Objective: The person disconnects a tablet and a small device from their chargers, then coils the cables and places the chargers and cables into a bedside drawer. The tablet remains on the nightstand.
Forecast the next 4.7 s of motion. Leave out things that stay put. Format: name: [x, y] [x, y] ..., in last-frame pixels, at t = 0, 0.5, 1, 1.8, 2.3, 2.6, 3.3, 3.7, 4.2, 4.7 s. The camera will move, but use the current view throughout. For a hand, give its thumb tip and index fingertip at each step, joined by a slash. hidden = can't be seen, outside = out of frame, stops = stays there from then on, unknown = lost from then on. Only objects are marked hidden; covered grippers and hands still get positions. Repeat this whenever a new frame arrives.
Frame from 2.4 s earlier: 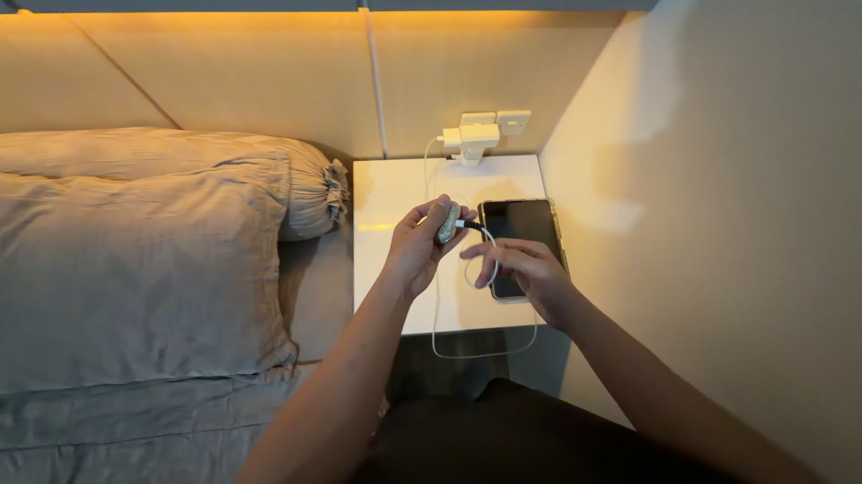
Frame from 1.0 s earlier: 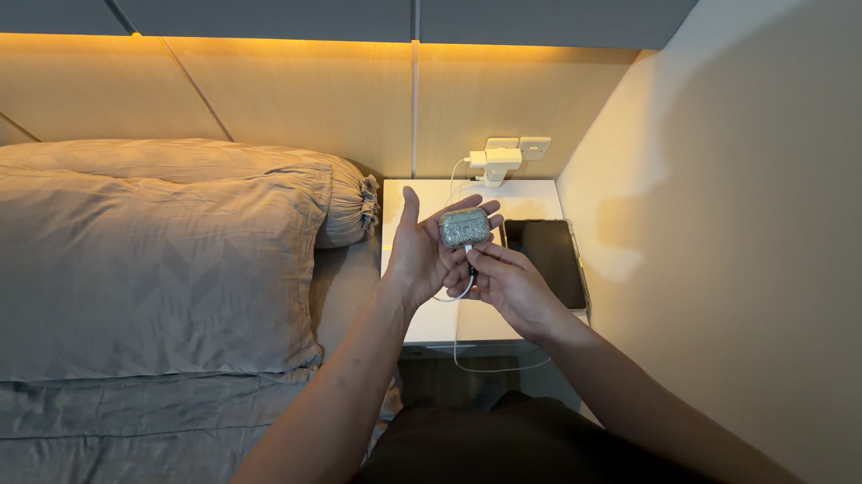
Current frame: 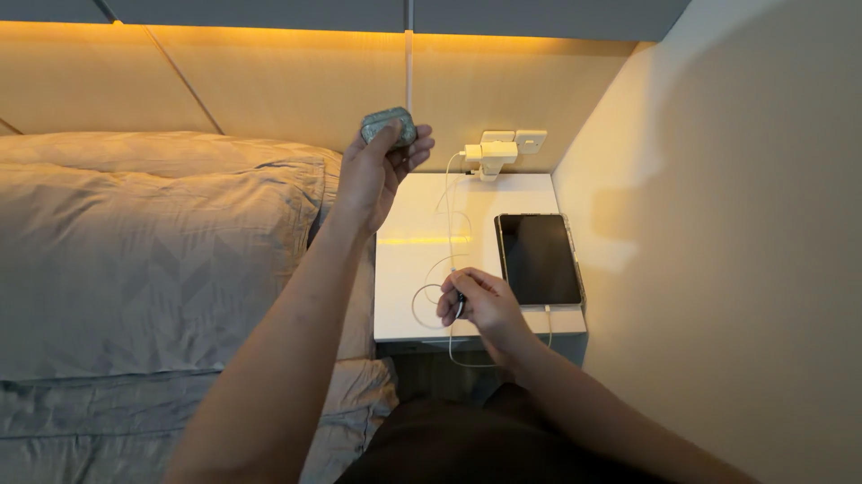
glittery earbud case: [388, 128] [402, 200] [411, 266] [416, 281] stops
white cable with black connector: [424, 296] [458, 274] [472, 281] [490, 280] [465, 300] [451, 300] [423, 308] [440, 286] stops
left hand: [386, 126]/[403, 125] [373, 178]/[419, 189] [421, 263]/[408, 254] [415, 293]/[414, 270] [452, 308]/[466, 270] [462, 329]/[462, 329] [400, 396]/[407, 390] [476, 319]/[474, 313] [511, 262]/[492, 274] [510, 277]/[501, 273]
right hand: [455, 275]/[445, 293] [484, 258]/[474, 265] [515, 258]/[505, 263] [536, 247]/[525, 253] [489, 283]/[481, 289] [465, 299]/[461, 294] [554, 358]/[552, 366] [556, 357]/[552, 365] [559, 357]/[552, 364] [560, 350]/[554, 359]

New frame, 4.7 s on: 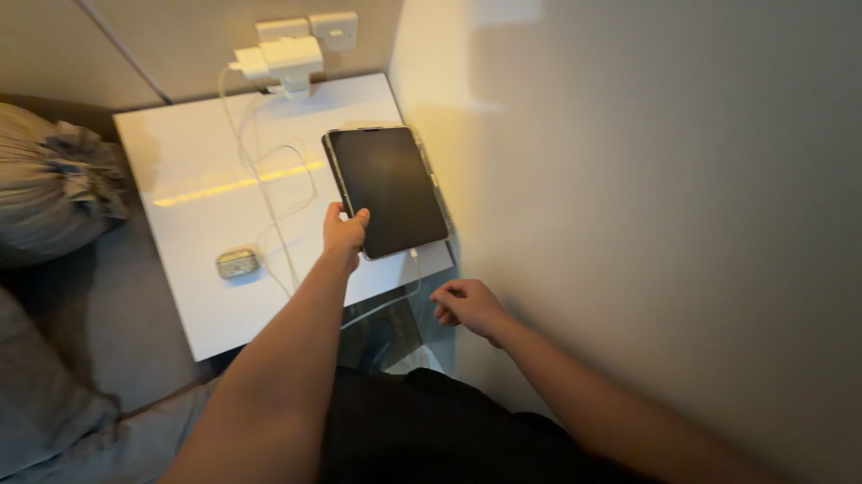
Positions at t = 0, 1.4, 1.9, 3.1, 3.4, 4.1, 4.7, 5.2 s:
tablet in clear case: [387, 191] outside outside outside [42, 173] [335, 251] [393, 263] [409, 193]
plain white charging cable: [290, 262] [328, 331] [325, 327] [331, 321] [335, 325] [301, 240] stops
left hand: [367, 210]/[356, 207] outside outside outside [8, 224]/[51, 177] [282, 276]/[292, 239] [350, 285]/[353, 255] [258, 364]/[258, 353]
right hand: [437, 295]/[434, 303] [236, 293]/[223, 320] [238, 295]/[228, 324] [353, 307]/[339, 323] [401, 345]/[398, 351] [495, 295]/[417, 313] [468, 303]/[437, 286] [459, 217]/[440, 209]

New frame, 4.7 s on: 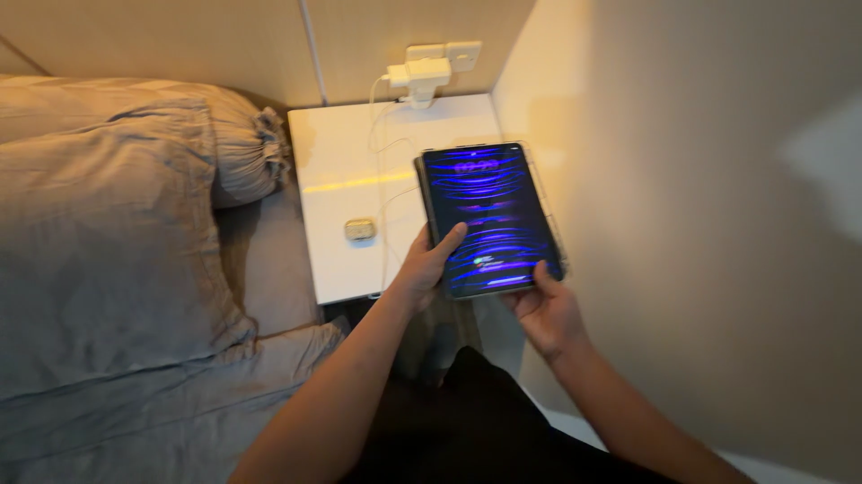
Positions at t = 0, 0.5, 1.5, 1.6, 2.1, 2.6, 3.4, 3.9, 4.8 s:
tablet in clear case: [490, 219] [497, 186] [490, 189] stops
white multi-socket adapter: [428, 73] [428, 73] [428, 73] [428, 73] [428, 73] [428, 73] [423, 59] [424, 61] [449, 59]
small white two-pin charger: [397, 75] [397, 75] [397, 75] [397, 75] [397, 75] [397, 75] [395, 59] [396, 63] [422, 94]
white cable with black connector: [392, 199] [392, 199] [392, 199] [392, 199] [392, 199] [392, 199] [392, 199] [392, 199] [474, 222]
plain white charging cable: [384, 242] [384, 242] [384, 242] [384, 242] [384, 242] [384, 242] [384, 242] [384, 242] [427, 246]
left hand: [462, 224]/[460, 214] [380, 286]/[373, 287] [375, 294]/[371, 297] [374, 295]/[371, 299] [355, 307]/[352, 311] [327, 294]/[328, 299] [327, 286]/[324, 297] [319, 296]/[317, 306] [372, 169]/[349, 144]
right hand: [542, 259]/[518, 248] [536, 212]/[520, 206] [526, 217]/[519, 223] [523, 220]/[516, 227] [525, 224]/[523, 229] [462, 86]/[465, 124] [425, 74]/[428, 101] [425, 78]/[425, 102] [445, 97]/[457, 89]

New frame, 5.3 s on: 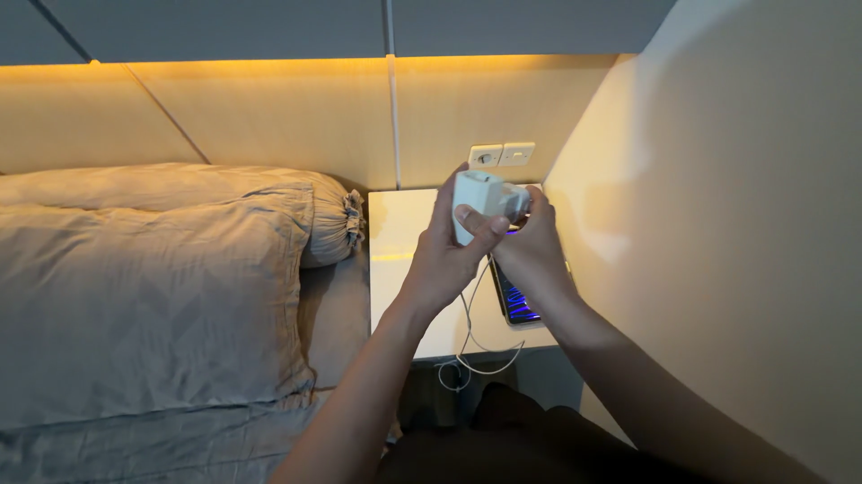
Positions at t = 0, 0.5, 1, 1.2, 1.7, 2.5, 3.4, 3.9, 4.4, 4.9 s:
white multi-socket adapter: [478, 198] [414, 191] [425, 199] [421, 184] [277, 149] [425, 162] [273, 160] [322, 345] [437, 281] [451, 281]
small white two-pin charger: [467, 234] [423, 265] [404, 292] [412, 284] [430, 264] [455, 237] [462, 250] [459, 235] [520, 221] [536, 218]
white charger with black travel plug: [516, 203] [483, 185] [499, 222] [499, 228] [542, 212] [536, 303] [492, 308] [479, 284] [529, 261] [544, 249]
white cable with black connector: [506, 363] [485, 299] [468, 313] [458, 313] [477, 305] [505, 357] [473, 344] [484, 325] [524, 313] [533, 310]
plain white charging cable: [467, 323] [460, 324] [434, 327] [426, 324] [402, 308] [488, 317] [461, 355] [460, 352] [504, 329] [510, 326]
left hand: [507, 224]/[469, 164] [447, 183]/[443, 168] [448, 183]/[446, 149] [467, 176]/[456, 172] [311, 107]/[318, 123] [376, 149]/[462, 156] [237, 158]/[301, 151] [336, 351]/[304, 341] [433, 299]/[425, 274] [444, 300]/[440, 275]
right hand: [468, 216]/[499, 199] [529, 179]/[510, 160] [489, 211]/[483, 185] [477, 210]/[487, 197] [521, 197]/[535, 188] [511, 213]/[472, 246] [481, 244]/[456, 262] [481, 226]/[464, 238] [537, 221]/[524, 235] [550, 219]/[538, 230]

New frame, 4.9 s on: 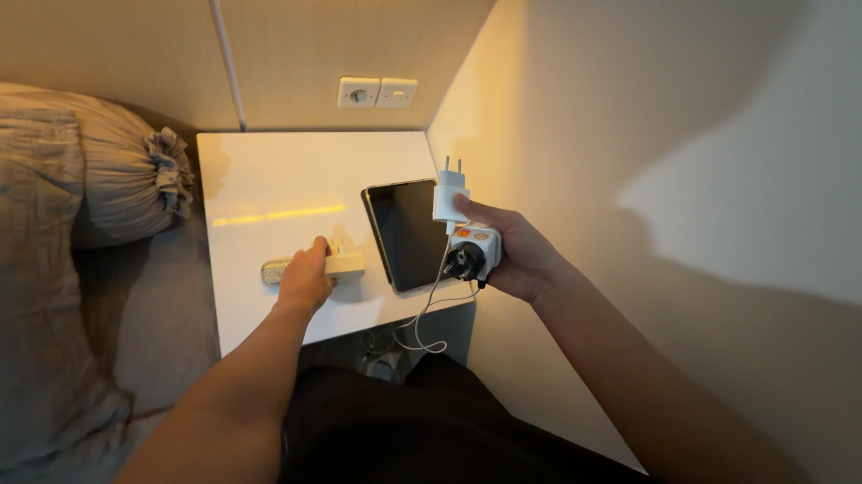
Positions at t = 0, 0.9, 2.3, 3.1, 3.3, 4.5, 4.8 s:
small white two-pin charger: [450, 199] [269, 258] [250, 296] [267, 295] [274, 298] stops
white charger with black travel plug: [471, 253] [362, 291] [438, 158] [407, 207] [398, 218] [114, 239] [198, 312]
white cable with black connector: [444, 301] [365, 355] [424, 292] [399, 296] [408, 298] [409, 314] [410, 299]
plain white charging cable: [419, 320] [344, 337] [260, 357] [267, 350] [281, 351] stops
left hand: [335, 284]/[327, 255] [245, 236]/[272, 235] [261, 301]/[239, 301] [265, 295]/[222, 299] [235, 265]/[196, 279] [93, 193]/[132, 197] [215, 286]/[219, 295]
right hand: [463, 196]/[447, 208] [346, 219]/[327, 251] [487, 140]/[450, 147] [438, 190]/[429, 182] [420, 203]/[418, 182] [465, 181]/[458, 202] [452, 195]/[427, 204]

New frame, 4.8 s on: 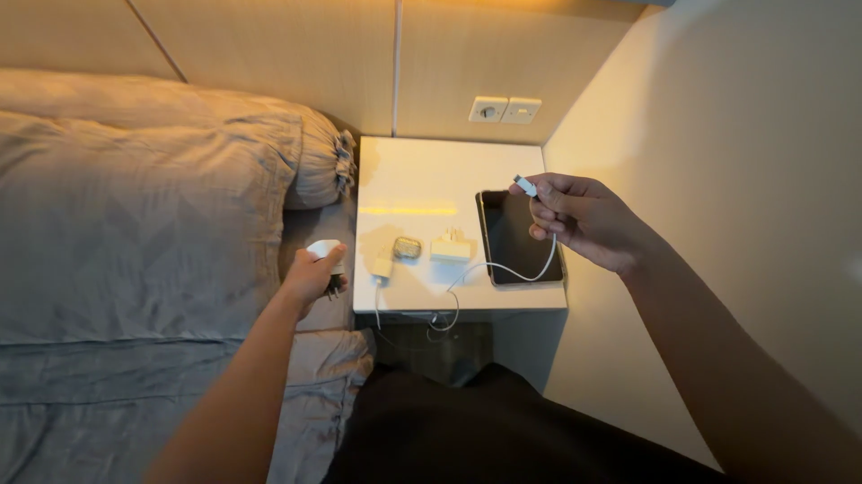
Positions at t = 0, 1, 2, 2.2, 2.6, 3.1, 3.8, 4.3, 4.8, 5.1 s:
white charger with black travel plug: [327, 262] [383, 219] [389, 222] [389, 222] [389, 222] [389, 222] [389, 222] [389, 222] [389, 222] hidden
white cable with black connector: [492, 266] [499, 242] [494, 249] [436, 189] [536, 175] [439, 182] [424, 124] [450, 197] [416, 118] [431, 152]
left hand: [344, 243]/[343, 253] [379, 229]/[376, 215] [439, 32]/[482, 42] [453, 40]/[468, 38] [462, 135]/[493, 194] [422, 75]/[455, 72] [373, 33]/[405, 70] [431, 171]/[427, 223] [378, 54]/[403, 104] [448, 126]/[459, 140]
right hand: [539, 186]/[518, 192] [555, 200]/[548, 211] [503, 126]/[488, 129] [453, 203]/[435, 214] [538, 94]/[531, 109] [465, 216]/[449, 221] [456, 200]/[447, 206] [535, 225]/[516, 228] [464, 230]/[459, 240] [458, 272]/[453, 289]

